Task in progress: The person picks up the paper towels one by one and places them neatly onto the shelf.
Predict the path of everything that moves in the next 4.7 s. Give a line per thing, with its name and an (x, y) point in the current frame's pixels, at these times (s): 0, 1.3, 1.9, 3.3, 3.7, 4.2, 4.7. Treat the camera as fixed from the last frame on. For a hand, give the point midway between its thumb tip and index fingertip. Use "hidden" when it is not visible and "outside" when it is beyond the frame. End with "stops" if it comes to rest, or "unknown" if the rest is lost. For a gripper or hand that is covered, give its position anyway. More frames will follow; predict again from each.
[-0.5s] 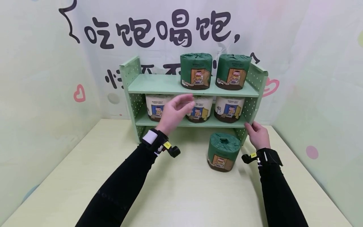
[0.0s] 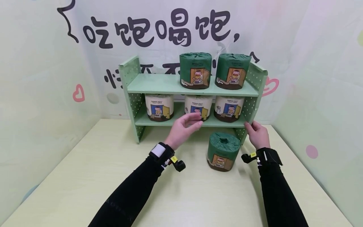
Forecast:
left hand: (196, 119) (209, 142) (210, 145) (211, 148) (210, 147) (211, 144) (209, 139)

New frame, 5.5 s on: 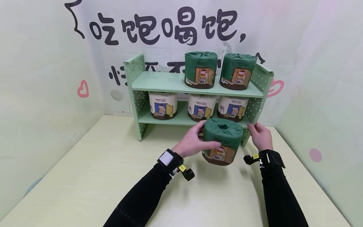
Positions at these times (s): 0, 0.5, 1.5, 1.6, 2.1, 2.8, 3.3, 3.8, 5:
green-wrapped paper roll: (222, 141) (216, 138) (189, 107) (186, 105) (172, 88) (163, 76) (163, 71) (163, 69) (164, 68)
left hand: (210, 131) (204, 127) (174, 97) (172, 94) (159, 80) (151, 68) (149, 65) (151, 63) (149, 66)

